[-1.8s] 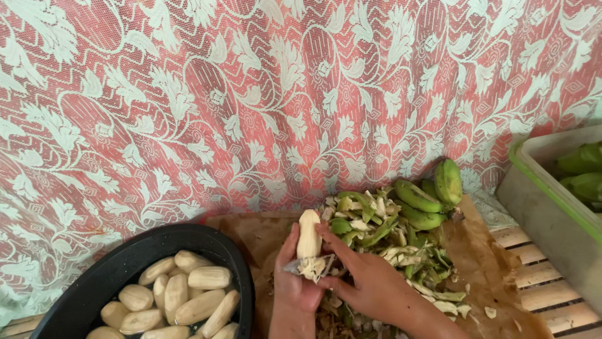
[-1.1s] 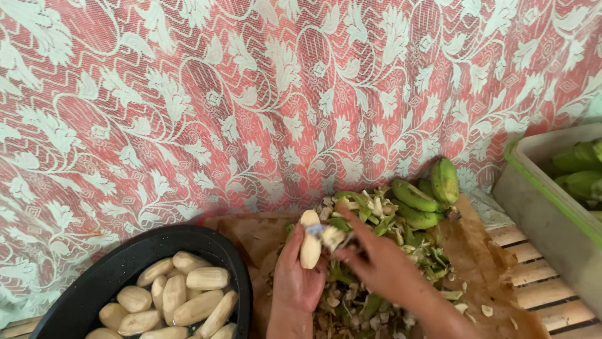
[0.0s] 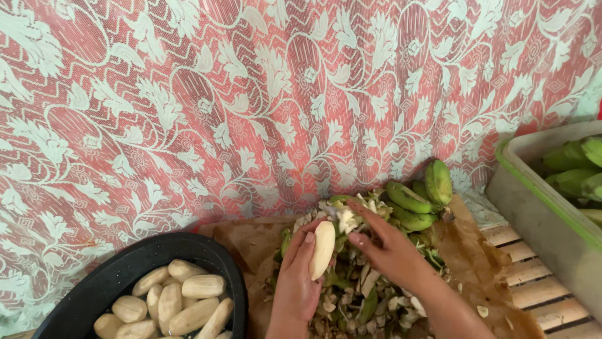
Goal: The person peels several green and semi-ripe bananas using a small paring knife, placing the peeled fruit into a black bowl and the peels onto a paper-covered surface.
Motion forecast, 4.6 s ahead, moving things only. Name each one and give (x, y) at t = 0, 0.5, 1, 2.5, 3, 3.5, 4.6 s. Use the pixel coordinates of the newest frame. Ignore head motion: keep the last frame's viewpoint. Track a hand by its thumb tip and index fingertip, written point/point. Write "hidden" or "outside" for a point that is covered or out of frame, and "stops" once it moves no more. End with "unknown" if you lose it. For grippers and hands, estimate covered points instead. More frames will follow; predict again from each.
small paring knife with yellow handle: (354, 224) (341, 230) (342, 230) (359, 222) (345, 236) (355, 221) (437, 157)
peeled pale banana: (323, 250) (319, 244) (318, 245) (321, 241) (314, 252) (264, 250) (225, 307)
left hand: (307, 236)/(321, 223) (296, 231)/(312, 218) (295, 233)/(310, 220) (323, 253)/(323, 217) (293, 231)/(312, 218) (253, 241)/(248, 221) (405, 201)/(409, 180)
right hand: (351, 237)/(351, 202) (343, 247)/(349, 199) (344, 244)/(354, 193) (370, 248)/(380, 195) (345, 253)/(342, 215) (357, 237)/(350, 214) (423, 179)/(444, 170)

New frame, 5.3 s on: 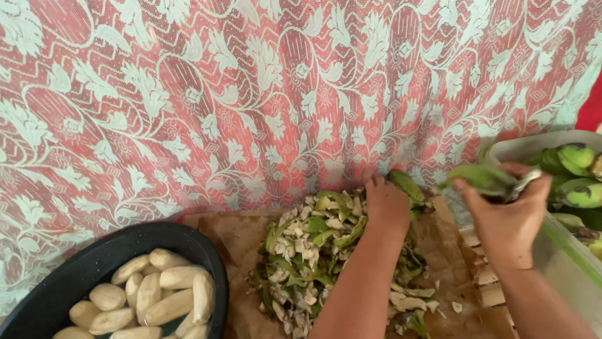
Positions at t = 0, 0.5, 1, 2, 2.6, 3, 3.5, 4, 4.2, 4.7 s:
small paring knife with yellow handle: (522, 185) (393, 161) (326, 200) (310, 230) (344, 213) (345, 204) (313, 230) (315, 229) (316, 229) (326, 219)
green banana: (478, 179) (371, 191) (277, 224) (293, 224) (312, 226) (265, 212) (283, 215) (285, 219) stops
left hand: (397, 208)/(390, 199) (382, 222)/(358, 172) (288, 221)/(282, 201) (298, 242)/(294, 203) (315, 243)/(319, 205) (255, 218)/(253, 205) (268, 224)/(277, 209) (275, 225)/(279, 213) (276, 225)/(281, 214) (283, 226)/(285, 211)
right hand: (457, 179)/(506, 170) (361, 187)/(391, 172) (326, 208)/(326, 200) (314, 241)/(314, 209) (343, 208)/(339, 206) (344, 205)/(343, 190) (314, 237)/(312, 210) (319, 234)/(313, 221) (320, 232)/(314, 221) (327, 219)/(320, 219)

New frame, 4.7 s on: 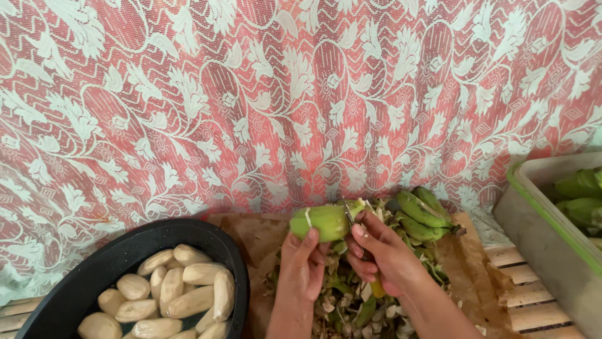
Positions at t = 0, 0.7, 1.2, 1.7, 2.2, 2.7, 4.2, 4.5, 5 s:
small paring knife with yellow handle: (355, 226) (332, 240) (343, 233) (386, 209) (343, 224) (317, 249) (342, 240) (345, 237) (346, 238)
green banana: (321, 222) (313, 223) (317, 222) (296, 214) (293, 222) (301, 220) (314, 220) (319, 224) (319, 225)
left hand: (312, 230)/(313, 215) (302, 223)/(305, 219) (312, 222)/(307, 215) (287, 219)/(288, 208) (280, 220)/(285, 209) (280, 220)/(298, 207) (297, 219)/(302, 203) (314, 225)/(310, 205) (305, 224)/(309, 203)
right hand: (356, 226)/(349, 226) (337, 248)/(334, 232) (343, 232)/(339, 230) (375, 199)/(375, 202) (346, 233)/(351, 228) (320, 258)/(314, 223) (338, 245)/(332, 223) (340, 239)/(335, 219) (351, 231)/(338, 225)

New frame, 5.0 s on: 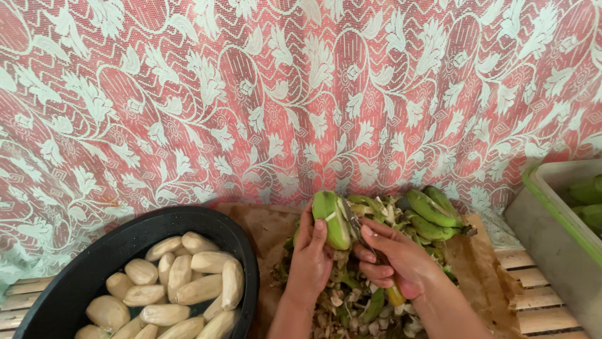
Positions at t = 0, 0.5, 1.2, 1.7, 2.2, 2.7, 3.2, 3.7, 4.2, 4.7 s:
small paring knife with yellow handle: (358, 234) (360, 229) (386, 211) (342, 241) (348, 237) (389, 217) (353, 232) (394, 222) (345, 241) (355, 237)
green banana: (332, 219) (337, 220) (304, 212) (320, 214) (321, 215) (311, 216) (338, 221) (321, 216) (319, 214) (324, 217)
left hand: (318, 218)/(322, 197) (341, 227)/(321, 197) (297, 216)/(295, 193) (312, 221)/(312, 196) (319, 223)/(303, 197) (298, 219)/(299, 198) (341, 235)/(329, 203) (312, 219)/(307, 199) (300, 215)/(311, 201) (307, 217)/(316, 200)
right hand: (365, 227)/(350, 220) (367, 229)/(356, 215) (386, 211)/(380, 197) (346, 255)/(338, 221) (354, 240)/(342, 218) (391, 215)/(385, 196) (357, 240)/(351, 208) (394, 217)/(385, 199) (346, 253)/(341, 210) (357, 236)/(343, 213)

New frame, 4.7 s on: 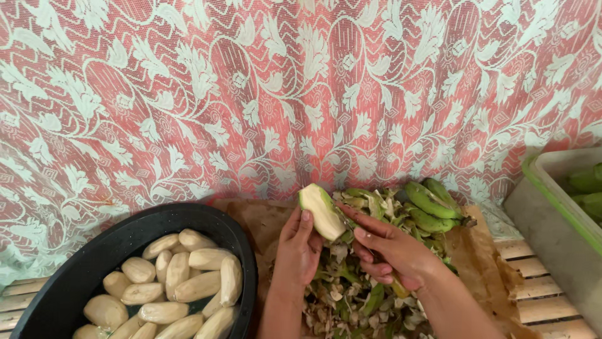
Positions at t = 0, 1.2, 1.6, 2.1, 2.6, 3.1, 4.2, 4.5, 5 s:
small paring knife with yellow handle: (354, 231) (359, 220) (342, 229) (347, 230) (351, 224) (356, 227) (349, 226) (351, 223) (389, 207)
green banana: (322, 211) (308, 207) (313, 209) (312, 210) (326, 216) (332, 220) (332, 219) (336, 224) (323, 222)
left hand: (305, 212)/(313, 194) (300, 213)/(296, 193) (309, 214)/(304, 196) (307, 210)/(306, 193) (328, 219)/(319, 199) (334, 223)/(323, 196) (335, 229)/(327, 203) (339, 234)/(332, 204) (321, 230)/(312, 201)
right hand: (355, 230)/(340, 207) (359, 227)/(366, 195) (343, 241)/(339, 205) (351, 238)/(342, 216) (349, 231)/(345, 208) (357, 232)/(347, 208) (354, 241)/(349, 199) (354, 237)/(347, 206) (392, 208)/(381, 192)

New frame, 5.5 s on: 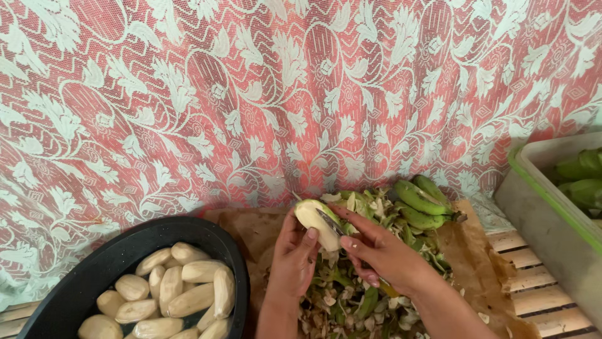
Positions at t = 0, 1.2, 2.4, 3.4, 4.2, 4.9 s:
small paring knife with yellow handle: (340, 232) (340, 234) (323, 237) (341, 236) (339, 234) (346, 232)
green banana: (318, 223) (307, 215) (297, 216) (305, 219) (314, 221) (324, 225)
left hand: (313, 228)/(309, 203) (299, 224)/(296, 201) (294, 219)/(288, 204) (302, 216)/(298, 197) (315, 223)/(308, 200) (327, 228)/(322, 202)
right hand: (342, 241)/(333, 207) (341, 240)/(331, 212) (324, 250)/(321, 214) (342, 240)/(330, 217) (341, 243)/(332, 216) (350, 238)/(339, 221)

